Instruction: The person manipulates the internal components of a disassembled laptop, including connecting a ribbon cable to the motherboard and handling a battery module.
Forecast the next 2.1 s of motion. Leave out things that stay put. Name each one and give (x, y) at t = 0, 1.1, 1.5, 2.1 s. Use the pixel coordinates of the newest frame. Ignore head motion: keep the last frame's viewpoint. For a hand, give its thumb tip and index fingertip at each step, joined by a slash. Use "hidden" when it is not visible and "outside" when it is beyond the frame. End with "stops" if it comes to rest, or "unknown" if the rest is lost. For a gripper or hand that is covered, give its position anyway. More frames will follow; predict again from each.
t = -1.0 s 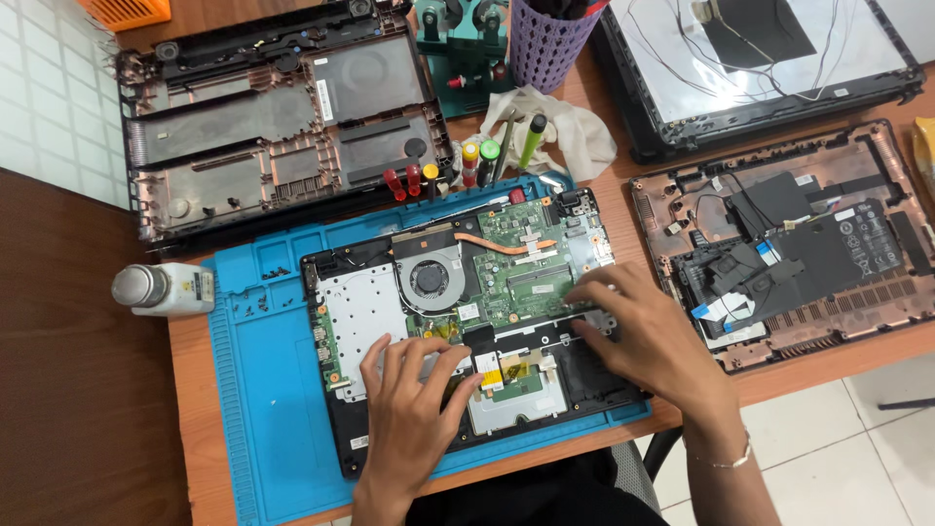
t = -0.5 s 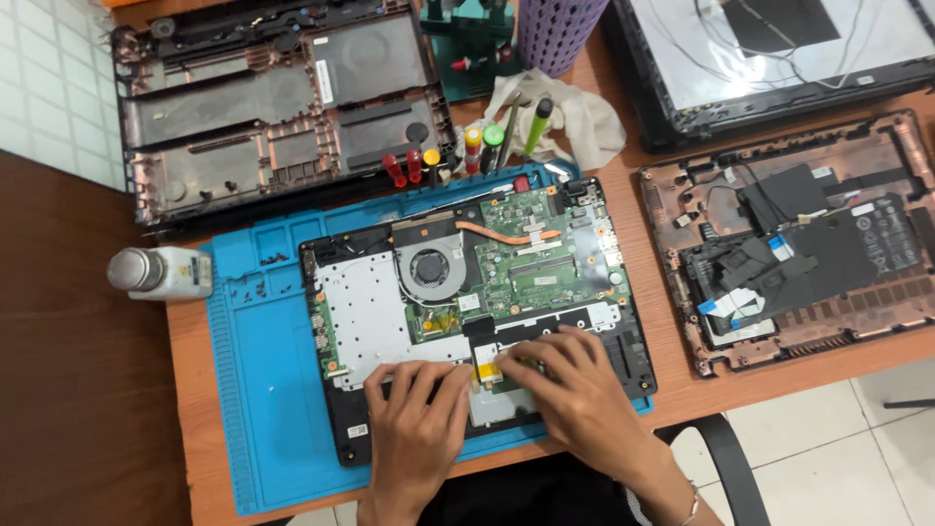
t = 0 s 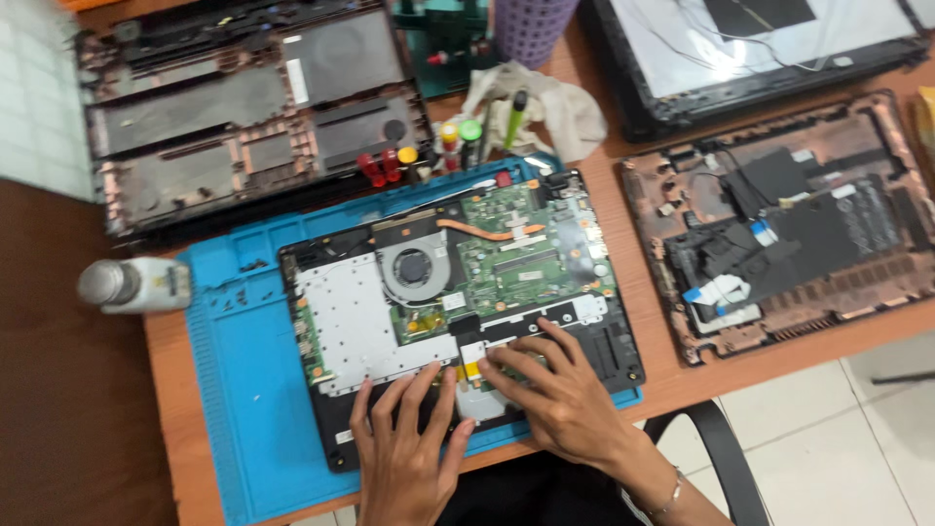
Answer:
black plastic pieces with blue-tipped ribbon cable: (738, 251) (738, 251) (761, 258) (790, 254)
left hand: (472, 425)/(450, 375) (569, 329)/(588, 306) (717, 291)/(693, 256) (717, 279)/(708, 258)
right hand: (526, 399)/(482, 361) (734, 308)/(747, 288) (754, 273)/(794, 258) (792, 271)/(827, 258)

